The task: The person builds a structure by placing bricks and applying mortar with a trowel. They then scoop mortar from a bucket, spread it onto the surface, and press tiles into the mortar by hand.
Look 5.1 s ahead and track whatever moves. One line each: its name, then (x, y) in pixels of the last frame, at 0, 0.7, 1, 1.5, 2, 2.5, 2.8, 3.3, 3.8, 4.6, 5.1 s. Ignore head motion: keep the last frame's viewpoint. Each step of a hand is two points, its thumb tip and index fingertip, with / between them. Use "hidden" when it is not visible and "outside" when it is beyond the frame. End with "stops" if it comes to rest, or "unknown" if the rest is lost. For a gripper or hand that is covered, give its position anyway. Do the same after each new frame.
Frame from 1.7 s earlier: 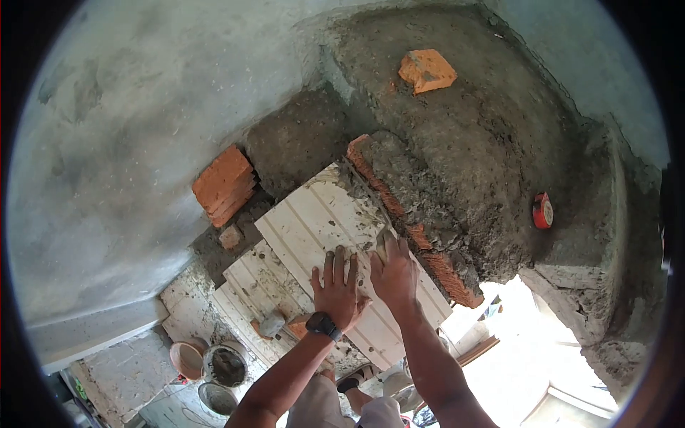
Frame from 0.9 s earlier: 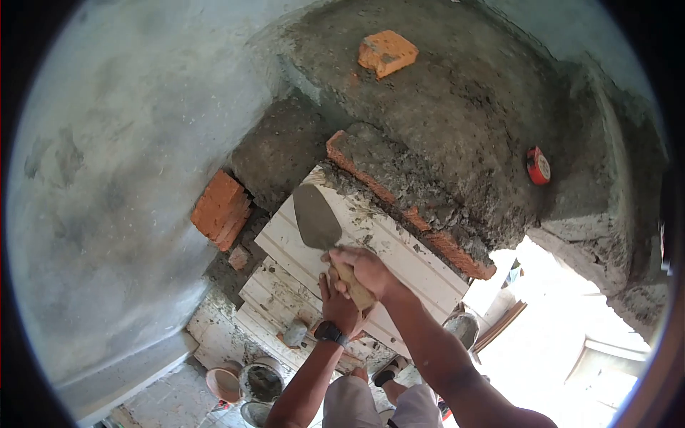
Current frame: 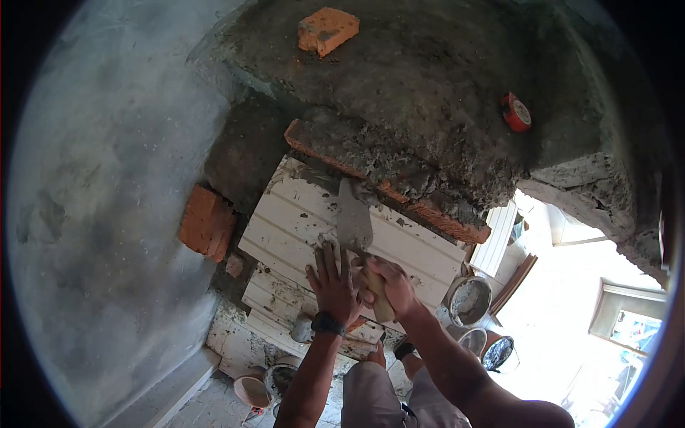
metal trowel with wooden handle: (356, 235) (405, 242) (377, 205) (373, 194) (397, 215) (359, 245) (346, 238) (338, 210) (334, 216) (324, 170) (370, 194)
left hand: (368, 288)/(346, 251) (371, 280)/(342, 246) (371, 281)/(342, 246) (371, 279)/(342, 248) (369, 277)/(341, 247) (364, 274)/(340, 248) (361, 267)/(338, 243) (368, 283)/(342, 250) (368, 281)/(336, 251) unknown
right hand: (371, 260)/(354, 265) (429, 283)/(430, 264) (393, 238)/(399, 223) (385, 234)/(394, 219) (401, 269)/(410, 254) (339, 258)/(336, 262) (343, 252)/(318, 247) (326, 258)/(338, 241) (342, 252)/(343, 229) (342, 213)/(349, 191) (382, 235)/(388, 213)

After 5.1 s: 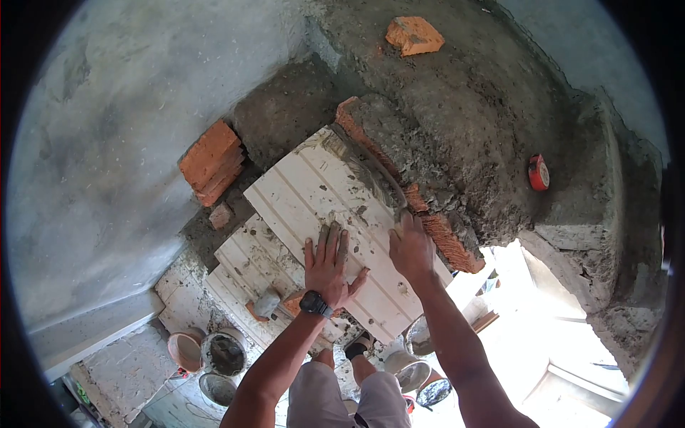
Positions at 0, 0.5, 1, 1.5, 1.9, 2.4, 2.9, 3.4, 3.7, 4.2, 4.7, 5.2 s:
metal trowel with wooden handle: (394, 193) (395, 209) (356, 180) (388, 235) (409, 231) (427, 229) (430, 239) (413, 236) (408, 227) (456, 348) (424, 340) (423, 340)
left hand: (365, 270)/(343, 231) (365, 271)/(345, 231) (364, 273)/(339, 234) (363, 270)/(347, 231) (366, 269)/(350, 232) (367, 271)/(350, 233) (367, 272)/(350, 234) (370, 270)/(352, 231) (369, 272)/(352, 233) (364, 269)/(353, 230) (294, 233)/(302, 211) (265, 219)/(274, 198)
right hand: (391, 234)/(403, 215) (381, 242)/(394, 228) (331, 219)/(347, 209) (368, 282)/(382, 264) (391, 275)/(403, 259) (429, 268)/(434, 258) (427, 270)/(433, 259) (407, 277)/(415, 264) (395, 269)/(402, 259) (447, 373)/(449, 370) (423, 349)/(422, 349) (424, 353)/(420, 358)

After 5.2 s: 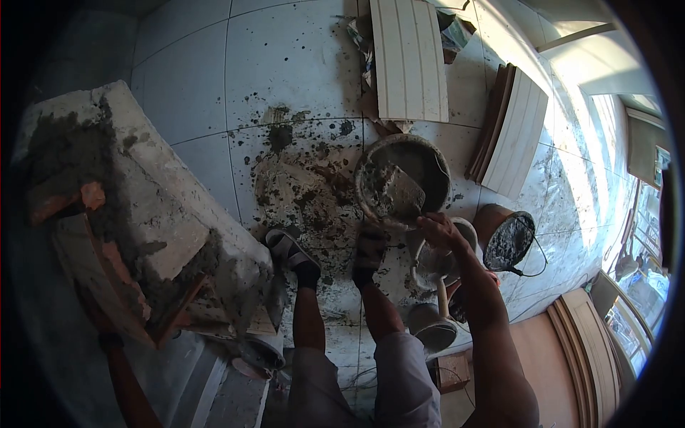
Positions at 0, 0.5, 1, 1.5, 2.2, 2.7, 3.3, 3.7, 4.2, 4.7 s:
metal trowel with wooden handle: (404, 200) (403, 193) (410, 211) (93, 246) (56, 226) (57, 256) (69, 254) (65, 260) (66, 254) (64, 235)
right hand: (420, 220)/(423, 231) (408, 227)/(406, 219) (424, 236)/(423, 249) (139, 346)/(134, 313) (68, 270)/(58, 242) (72, 305)/(69, 278) (88, 321)/(87, 292) (86, 325)/(79, 291) (90, 326)/(82, 287) (85, 308)/(78, 261)

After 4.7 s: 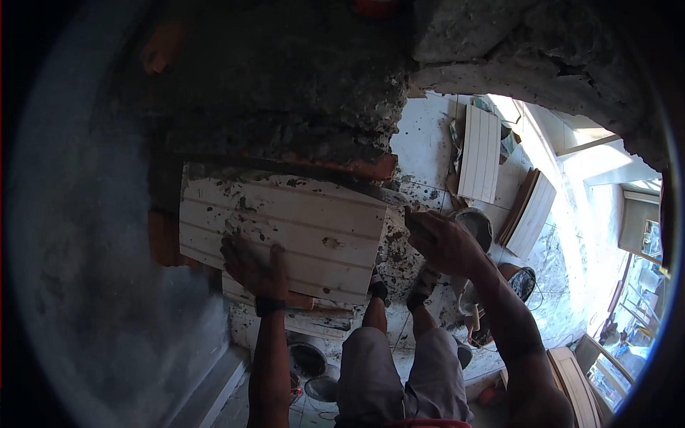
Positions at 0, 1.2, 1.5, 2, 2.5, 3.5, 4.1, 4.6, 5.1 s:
metal trowel with wooden handle: (390, 198) (465, 241) (473, 249) (470, 246) (407, 198) (388, 199) stops
left hand: (279, 247)/(233, 237) (211, 254)/(203, 236) (214, 253)/(205, 235) (266, 249)/(228, 238) (275, 247)/(231, 237) stops
right hand: (415, 245)/(413, 219) (464, 251)/(462, 258) (475, 265)/(475, 271) (486, 282)/(482, 277) (427, 240)/(424, 216) (406, 247)/(407, 217) (409, 239)/(406, 215) (407, 238)/(403, 211) (410, 240)/(410, 218)

